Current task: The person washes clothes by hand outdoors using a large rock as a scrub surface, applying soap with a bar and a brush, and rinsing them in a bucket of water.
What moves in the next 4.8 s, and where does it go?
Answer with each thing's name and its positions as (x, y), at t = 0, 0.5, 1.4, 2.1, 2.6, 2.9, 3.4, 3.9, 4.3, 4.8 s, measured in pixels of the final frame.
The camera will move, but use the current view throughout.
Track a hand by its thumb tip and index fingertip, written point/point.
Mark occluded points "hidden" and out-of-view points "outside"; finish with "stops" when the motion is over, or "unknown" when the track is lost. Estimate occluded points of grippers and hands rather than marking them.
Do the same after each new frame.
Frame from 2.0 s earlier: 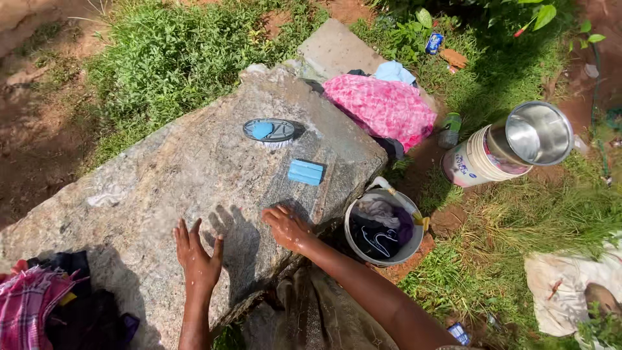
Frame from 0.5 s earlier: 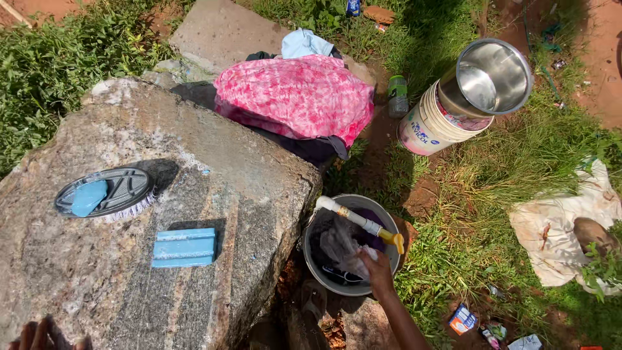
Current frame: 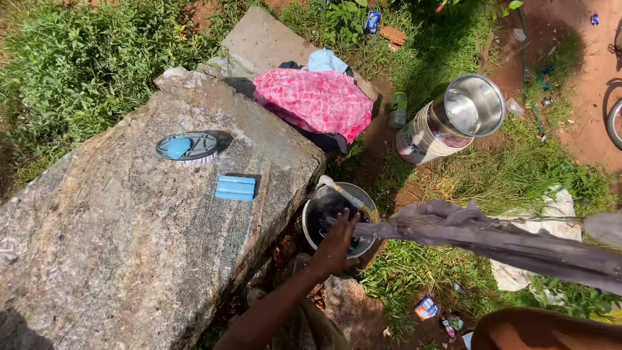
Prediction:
pale lilac garment: (496, 241) (444, 253) (120, 209) (139, 214) (163, 232) (163, 228) (152, 206) (65, 155) (165, 231) (162, 223)
blue rectangular soap bar: (235, 188) (235, 188) (236, 178) (159, 272) (125, 189) (127, 204) (226, 227) (226, 195) (130, 214) (145, 196)
left hand: (361, 257)/(350, 216) (370, 222)/(351, 176) (180, 239)/(149, 224) (207, 280)/(205, 282) (215, 286)/(212, 291) (216, 288)/(212, 288) (161, 201)/(142, 205) (112, 188)/(105, 194) (216, 275)/(210, 275) (223, 269)/(219, 272)
right hand: (488, 213)/(483, 216) (464, 209)/(457, 204) (235, 187)/(228, 173) (158, 265)/(144, 265) (147, 217)/(130, 214) (146, 224)/(133, 222) (229, 237)/(213, 230) (225, 202)/(219, 193) (152, 234)/(133, 230) (155, 208)/(142, 199)

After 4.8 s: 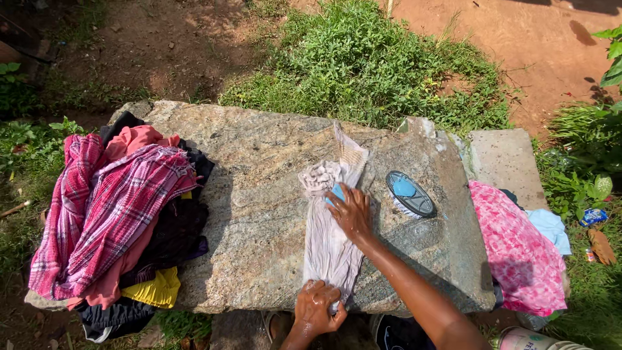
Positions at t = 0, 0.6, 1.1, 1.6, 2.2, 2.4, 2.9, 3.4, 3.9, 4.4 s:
pale lilac garment: (330, 226) (332, 228) (332, 224) (333, 223) (334, 213) (333, 218) (332, 234) (333, 222) (336, 251) (330, 271)
blue rectangular soap bar: (336, 194) (322, 194) (328, 164) (331, 184) (323, 255) (342, 164) (321, 208) (370, 252) (409, 262) (409, 262)
left hand: (338, 309)/(333, 306) (339, 306)/(334, 302) (343, 306)/(336, 305) (341, 309)/(334, 305) (341, 310)/(335, 307) (344, 310)/(339, 305) (344, 322)/(337, 314) (312, 246)/(304, 224) (340, 193)/(340, 189) (347, 220)/(337, 212)
right hand: (330, 205)/(329, 191) (317, 204)/(314, 190) (315, 193)/(314, 181) (329, 177)/(330, 172) (317, 260)/(308, 248) (325, 184)/(324, 171) (319, 200)/(315, 187) (355, 249)/(362, 237) (346, 190)/(354, 183) (348, 222)/(355, 212)

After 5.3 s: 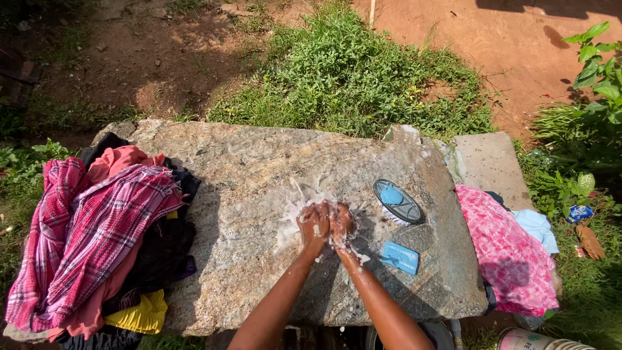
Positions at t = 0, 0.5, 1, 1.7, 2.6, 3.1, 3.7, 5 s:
pale lilac garment: (325, 222) (333, 234) (322, 221) (322, 220) (325, 242) (332, 236) (330, 263) (304, 238)
left hand: (331, 215)/(324, 206) (328, 213)/(323, 204) (314, 201)/(310, 195) (323, 179)/(315, 174) (327, 237)/(325, 226) (325, 210)/(325, 202) (271, 261)/(276, 244) (256, 292)/(242, 235)
right hand: (333, 213)/(339, 205) (334, 214)/(339, 205) (338, 202)/(345, 194) (328, 183)/(330, 176) (333, 233)/(333, 227) (331, 205)/(327, 202) (373, 270)/(386, 265) (393, 261)/(384, 241)

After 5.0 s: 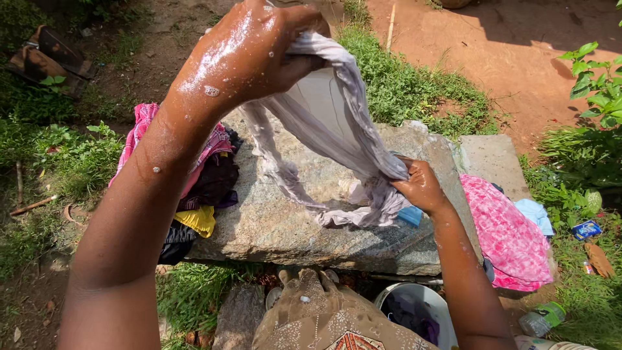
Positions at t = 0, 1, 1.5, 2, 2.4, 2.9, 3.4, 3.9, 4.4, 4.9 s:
pale lilac garment: (335, 131) (385, 79) (357, 90) (393, 88) (424, 86) (326, 199) (330, 181) (333, 187) (337, 183) (337, 221)
right hand: (399, 176)/(392, 160) (327, 164)/(327, 151) outside unknown

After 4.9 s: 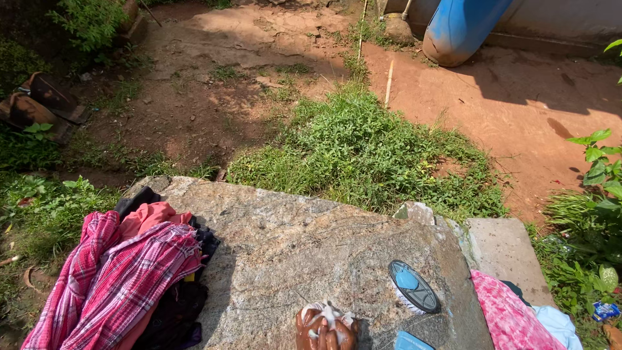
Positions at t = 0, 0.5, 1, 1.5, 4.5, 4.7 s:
pale lilac garment: (328, 326) (329, 288) (321, 316) (225, 241) hidden hidden
left hand: (331, 312)/(330, 300) (326, 269)/(326, 258) (284, 334)/(282, 300) (202, 258)/(181, 218) unknown
right hand: (331, 301)/(331, 297) (331, 264)/(328, 267) (359, 339)/(370, 322) outside/(369, 345) outside outside

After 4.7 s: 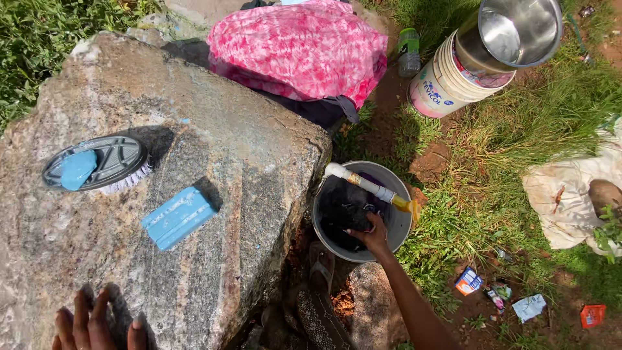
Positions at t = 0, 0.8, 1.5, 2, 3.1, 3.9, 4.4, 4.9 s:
dark grey boxer shorts: (348, 209) outside outside outside outside outside outside outside
left hand: (135, 319)/(100, 294) outside outside outside outside unknown
right hand: (350, 230)/(366, 213) outside (128, 244)/(135, 235) (33, 305)/outside outside unknown

